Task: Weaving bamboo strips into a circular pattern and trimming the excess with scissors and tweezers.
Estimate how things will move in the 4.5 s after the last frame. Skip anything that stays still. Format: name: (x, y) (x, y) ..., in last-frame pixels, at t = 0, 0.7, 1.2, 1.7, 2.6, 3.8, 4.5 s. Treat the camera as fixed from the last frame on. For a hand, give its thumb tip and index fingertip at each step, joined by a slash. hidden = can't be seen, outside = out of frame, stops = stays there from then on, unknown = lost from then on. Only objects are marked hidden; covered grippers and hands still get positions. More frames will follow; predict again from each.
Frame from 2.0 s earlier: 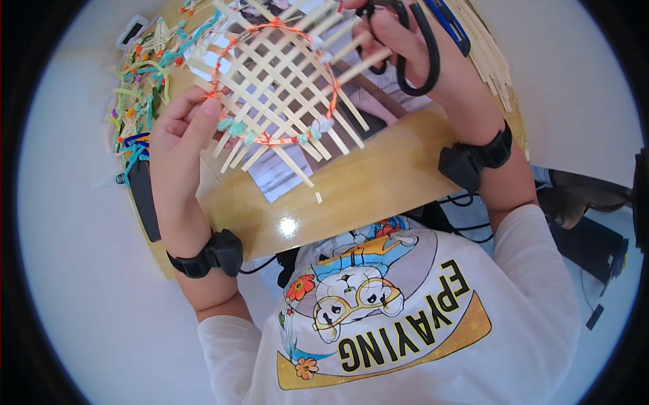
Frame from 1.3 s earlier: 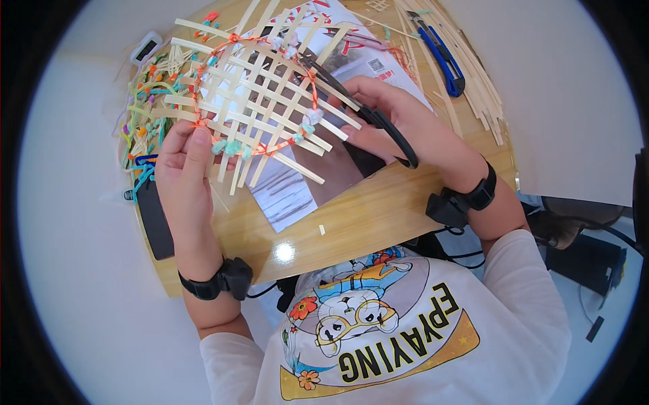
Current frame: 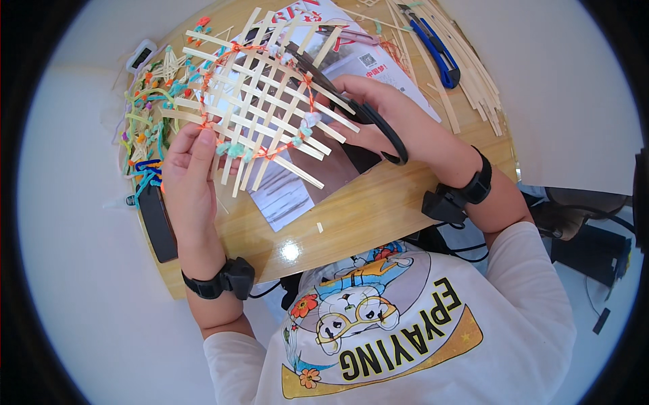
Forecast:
left hand: (203, 131)/(213, 127) (212, 132)/(222, 124) (214, 129)/(225, 123) (208, 128)/(221, 122) (214, 127)/(226, 118) (212, 129)/(225, 123) (214, 131)/(226, 124)
right hand: (327, 131)/(318, 108) (337, 135)/(327, 109) (340, 135)/(330, 105) (333, 157)/(323, 108) (342, 121)/(325, 118) (351, 117)/(329, 120) (364, 113)/(324, 106)

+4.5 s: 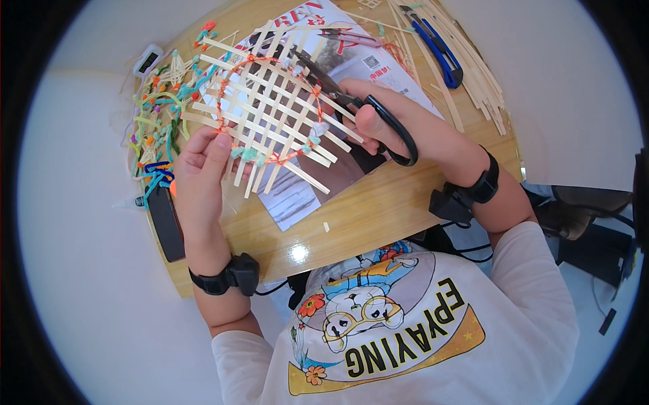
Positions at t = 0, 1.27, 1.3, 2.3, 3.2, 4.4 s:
woven bamboo lattice with orange ring: (270, 110) (252, 101) (252, 101) (279, 108) (280, 112) (275, 114)
black scissors: (355, 102) (373, 64) (375, 63) (361, 106) stops
left hand: (221, 135)/(232, 128) (205, 129)/(218, 125) (205, 130)/(217, 124) (233, 140)/(241, 129) (232, 140)/(245, 126) (236, 137)/(245, 124)
right hand: (364, 117)/(328, 109) (370, 76)/(346, 74) (366, 78)/(346, 71) (335, 127)/(322, 92) (336, 126)/(326, 96) (340, 127)/(332, 105)

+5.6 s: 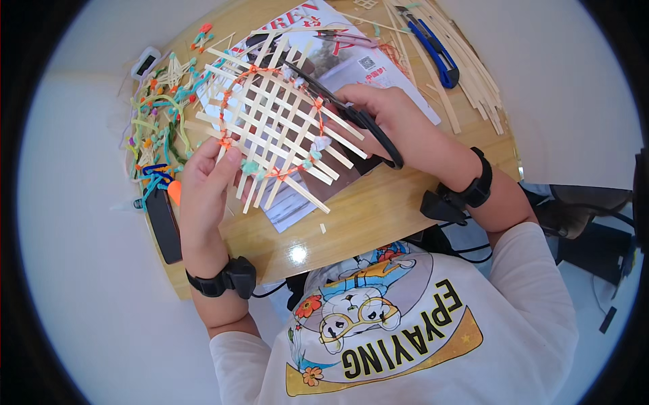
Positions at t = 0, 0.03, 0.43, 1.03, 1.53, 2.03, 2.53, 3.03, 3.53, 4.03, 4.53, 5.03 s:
woven bamboo lattice with orange ring: (272, 123) (272, 122) (283, 134) (284, 134) (278, 127) (282, 130) (281, 129) (284, 126) (272, 124) (265, 98) (303, 135) (321, 121)
black scissors: (349, 112) (349, 112) (351, 115) (352, 119) (348, 114) (349, 114) (348, 112) (347, 112) (351, 115) (353, 62) (357, 64) (362, 65)
left hand: (233, 145)/(244, 136) (233, 144)/(243, 136) (247, 158)/(254, 147) (246, 154)/(253, 148) (241, 149)/(251, 141) (245, 150)/(253, 147) (243, 153)/(252, 147) (246, 151)/(259, 144) (232, 144)/(245, 134) (234, 132)/(248, 120) (260, 148)/(268, 139) (296, 172)/(264, 106)
right hand: (337, 139)/(331, 112) (336, 140)/(330, 113) (335, 135)/(326, 113) (339, 138)/(325, 114) (338, 138)/(326, 112) (339, 135)/(323, 110) (332, 134)/(322, 111) (329, 136)/(324, 110) (336, 137)/(326, 102) (367, 84)/(359, 55) (342, 84)/(321, 84) (351, 75)/(344, 72)

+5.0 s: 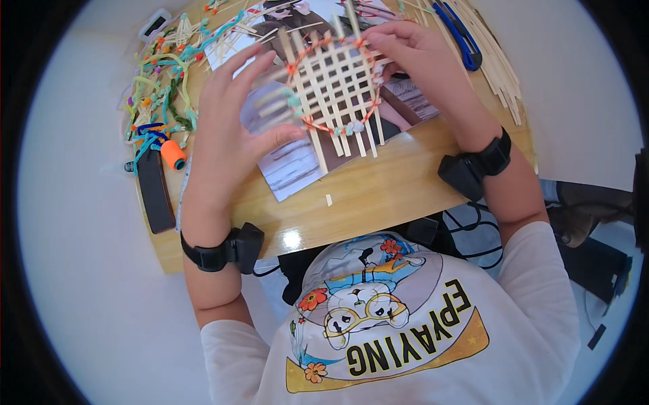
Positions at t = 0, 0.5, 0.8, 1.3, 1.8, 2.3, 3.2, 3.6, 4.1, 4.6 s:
woven bamboo lattice with orange ring: (334, 86) (330, 114) (329, 113) (331, 115) (327, 114) stops
left hand: (302, 134)/(275, 57) (294, 163)/(286, 96) (288, 160)/(290, 97) (294, 158)/(297, 94) (280, 147)/(293, 98) (279, 149)/(294, 98) (286, 155)/(294, 95) (280, 160)/(288, 97) (283, 189)/(282, 115) (324, 155)/(324, 113)
right hand: (371, 40)/(363, 39) (384, 101)/(364, 62) (380, 104)/(357, 67) (375, 116)/(350, 75) (381, 112)/(355, 78) (380, 114)/(354, 83) (375, 126)/(353, 88) (371, 123)/(352, 88) (379, 99)/(362, 63) (379, 172)/(367, 129)

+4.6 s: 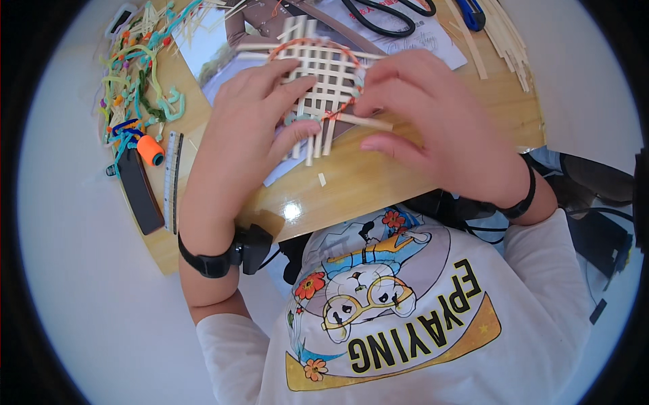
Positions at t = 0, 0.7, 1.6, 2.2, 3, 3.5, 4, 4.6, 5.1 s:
woven bamboo lattice with orange ring: (314, 81) (303, 104) (302, 103) (300, 102) (293, 101) (297, 101) (296, 101) (287, 98) (289, 88)
left hand: (316, 129)/(312, 81) (308, 96)/(300, 55) (310, 95)/(295, 59) (303, 91)/(294, 56) (288, 98)/(278, 60) (292, 94)/(273, 61) (295, 97)/(276, 63) (252, 82)/(238, 76) (237, 65)/(231, 60)
right hand: (379, 145)/(364, 97) (371, 162)/(368, 145) (367, 157)/(364, 140) unknown

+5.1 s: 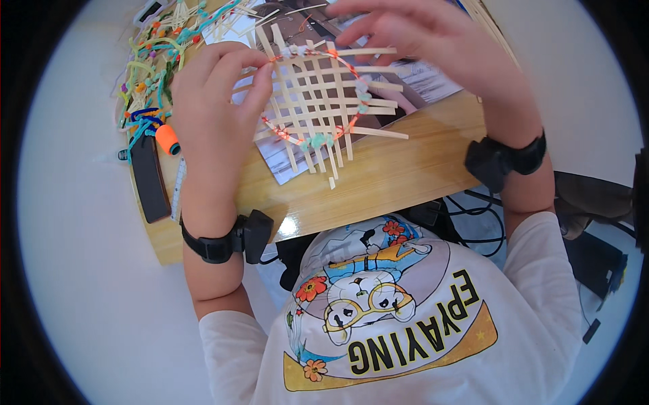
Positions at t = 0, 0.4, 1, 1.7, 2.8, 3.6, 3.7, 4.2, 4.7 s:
woven bamboo lattice with orange ring: (309, 96) (315, 54) (323, 38) (313, 26) (274, 33) (281, 44) (283, 47) (290, 51) (287, 51)
black scissors: (393, 33) (393, 33) (393, 33) (393, 33) outside (371, 35) (371, 32) (373, 36) (371, 40)
left hand: (264, 69)/(260, 63) (241, 48)/(194, 18) (289, 80)/(296, 88) (280, 67)/(294, 70) (224, 50)/(237, 52) (233, 64)/(236, 53) (233, 66)/(237, 54) (239, 68)/(244, 59) (237, 67)/(243, 59)
right hand: (369, 28)/(336, 18) (359, 43)/(342, 16) (375, 19)/(361, 2) (373, 24)/outside (393, 27)/outside (358, 69)/(346, 28) (361, 65)/(346, 30) (368, 63)/(344, 32) (359, 73)/(349, 41)

